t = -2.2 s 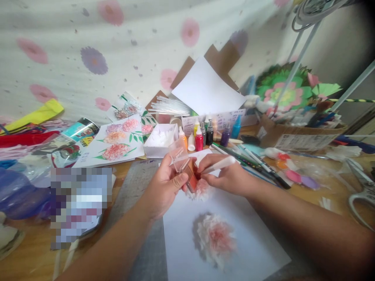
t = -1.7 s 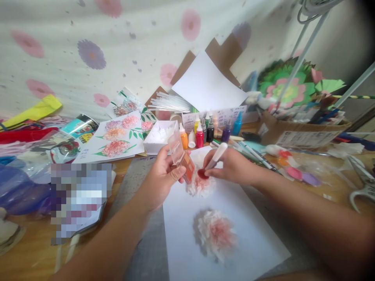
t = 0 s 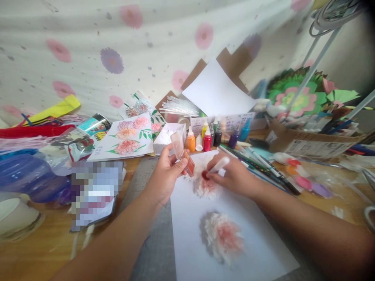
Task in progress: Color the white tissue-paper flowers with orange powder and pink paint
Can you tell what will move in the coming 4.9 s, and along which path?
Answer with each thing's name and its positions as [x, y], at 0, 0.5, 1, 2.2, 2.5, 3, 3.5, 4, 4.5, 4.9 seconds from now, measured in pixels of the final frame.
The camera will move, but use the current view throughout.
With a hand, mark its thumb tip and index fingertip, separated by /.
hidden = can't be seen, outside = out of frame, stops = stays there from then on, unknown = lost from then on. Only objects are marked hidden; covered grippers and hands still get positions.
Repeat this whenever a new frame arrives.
small orange powder palette with clear lid: [185, 159] [183, 156] [176, 154] [173, 155] [173, 155] [182, 160] [177, 173] [208, 174] [197, 155] [203, 166]
white-handled makeup brush: [216, 168] [218, 169] [241, 158] [322, 236] [312, 238] [302, 244] [269, 195] [230, 168] [258, 165] [248, 193]
white sheet with tissue-paper flowers: [221, 217] [221, 217] [221, 217] [224, 218] [225, 220] [224, 217] [212, 239] [197, 244] [212, 195] [197, 199]
left hand: [190, 157]/[182, 144] [187, 154]/[179, 144] [174, 146]/[170, 142] [172, 145]/[171, 149] [171, 146]/[170, 150] [185, 154]/[180, 153] [176, 166]/[177, 151] [216, 171]/[217, 142] [205, 154]/[200, 125] [211, 175]/[197, 132]
right hand: [206, 176]/[206, 177] [214, 180]/[221, 182] [231, 159]/[225, 159] [293, 251]/[280, 215] [287, 250]/[275, 214] [287, 263]/[271, 226] [256, 199]/[246, 185] [216, 169]/[212, 159] [247, 162]/[246, 156] [239, 183]/[240, 175]

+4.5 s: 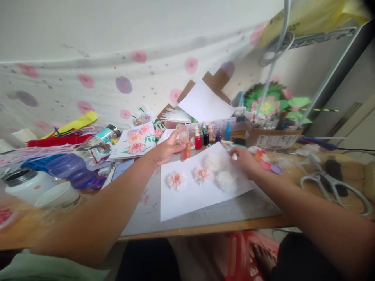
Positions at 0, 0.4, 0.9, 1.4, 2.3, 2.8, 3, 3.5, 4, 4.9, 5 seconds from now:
small orange powder palette with clear lid: [185, 147] [188, 152] [199, 155] [193, 158] [193, 159] [193, 159] [194, 160] stops
white-handled makeup brush: [234, 155] [225, 174] [232, 155] [214, 155] [213, 158] [214, 154] [216, 157] stops
white sheet with tissue-paper flowers: [202, 181] [190, 183] stops
left hand: [188, 145]/[188, 129] [191, 154]/[185, 133] [201, 161]/[193, 136] [195, 162]/[186, 141] [198, 164]/[190, 145] [198, 164]/[191, 145] [198, 165]/[192, 145] [200, 166]/[193, 146] stops
right hand: [226, 154]/[226, 151] [218, 167]/[220, 163] [218, 156]/[217, 163] [204, 159]/[201, 159] [202, 161]/[201, 161] [204, 161]/[204, 161] stops

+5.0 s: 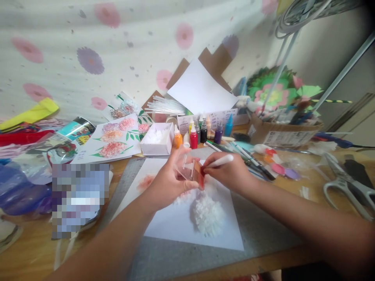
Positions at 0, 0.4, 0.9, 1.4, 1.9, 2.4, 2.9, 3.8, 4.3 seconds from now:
small orange powder palette with clear lid: [195, 171] [192, 168] [175, 152] [174, 153] [173, 152] [172, 151] [172, 151] [173, 152] [186, 160]
white-handled makeup brush: [217, 163] [219, 160] [213, 161] [214, 160] [213, 160] [219, 170] [216, 206] [233, 185] [223, 162]
left hand: [203, 183]/[191, 151] [198, 177]/[186, 148] [179, 156]/[165, 140] [178, 154]/[164, 139] [178, 154]/[164, 140] [177, 154]/[164, 139] [177, 154]/[163, 140] [177, 153]/[166, 140] [189, 165]/[182, 145]
right hand: [205, 171]/[204, 171] [207, 166]/[207, 166] [200, 174]/[203, 179] [203, 169]/[204, 173] [202, 168]/[205, 173] [203, 174]/[199, 173] [208, 201]/[199, 201] [221, 180]/[219, 179] [210, 172]/[209, 179]

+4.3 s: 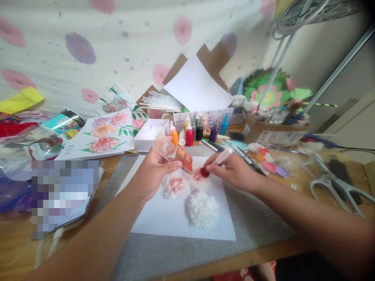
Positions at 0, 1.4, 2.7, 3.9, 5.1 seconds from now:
small orange powder palette with clear lid: [180, 157] [187, 164] [177, 157] [181, 160] [191, 191]
white-handled makeup brush: [217, 160] [209, 157] [208, 165] [213, 162] [224, 191]
left hand: [184, 161]/[177, 141] [192, 173]/[182, 143] [183, 163]/[172, 138] [185, 167]/[175, 140] [187, 214]/[201, 165]
right hand: [205, 170]/[203, 177] [201, 164]/[200, 167] [199, 171]/[200, 178] [205, 167]/[207, 172] [210, 201]/[208, 203]

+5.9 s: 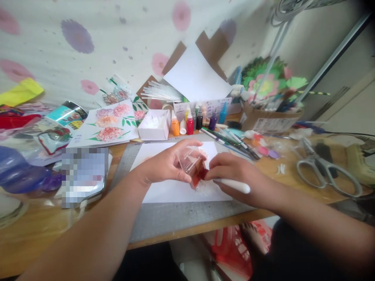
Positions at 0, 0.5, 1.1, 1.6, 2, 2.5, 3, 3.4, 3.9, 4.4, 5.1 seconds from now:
small orange powder palette with clear lid: [195, 166] [192, 164] [188, 162] [187, 160] [188, 160] [187, 159] [186, 159] [188, 161] [189, 163] [199, 171] [200, 170]
white-handled makeup brush: [229, 183] [222, 175] [216, 168] [216, 174] [209, 188] [207, 190] [220, 181] [210, 189] [219, 181] [234, 163] [231, 166]
left hand: [192, 182]/[202, 147] [191, 179]/[201, 144] [188, 170]/[196, 138] [188, 172]/[194, 138] [188, 173]/[195, 138] [187, 173]/[194, 139] [188, 172]/[195, 139] [189, 176]/[198, 138] [190, 176]/[198, 140] [198, 183]/[207, 148] [196, 183]/[206, 147]
right hand: [215, 182]/[203, 184] [213, 179]/[208, 182] [204, 174]/[200, 176] [209, 178]/[209, 183] [222, 192]/[205, 190] [219, 194]/[205, 188] [224, 192]/[223, 197] [223, 199]/[220, 202] [224, 194]/[220, 198] [215, 175]/[216, 173] [216, 177]/[217, 178]

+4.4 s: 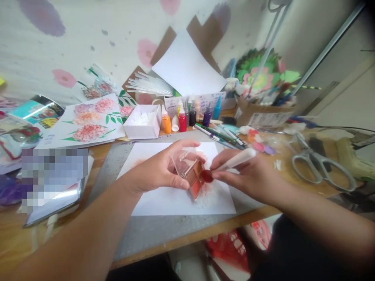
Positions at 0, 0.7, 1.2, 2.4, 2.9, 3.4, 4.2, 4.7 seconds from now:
small orange powder palette with clear lid: [192, 174] [192, 173] [189, 170] [186, 161] stops
white-handled makeup brush: [231, 163] [228, 167] [228, 176] [209, 230] [228, 198] [211, 232] [228, 226] [211, 238]
left hand: [191, 189]/[200, 147] [189, 188]/[199, 146] [185, 183]/[193, 141] [186, 171]/[189, 132] stops
right hand: [210, 177]/[211, 175] [211, 179]/[212, 181] [216, 188]/[221, 196] [212, 206]/[205, 220] [211, 186]/[211, 191] [202, 206]/[199, 215] [210, 204]/[199, 204] [202, 210]/[200, 219]

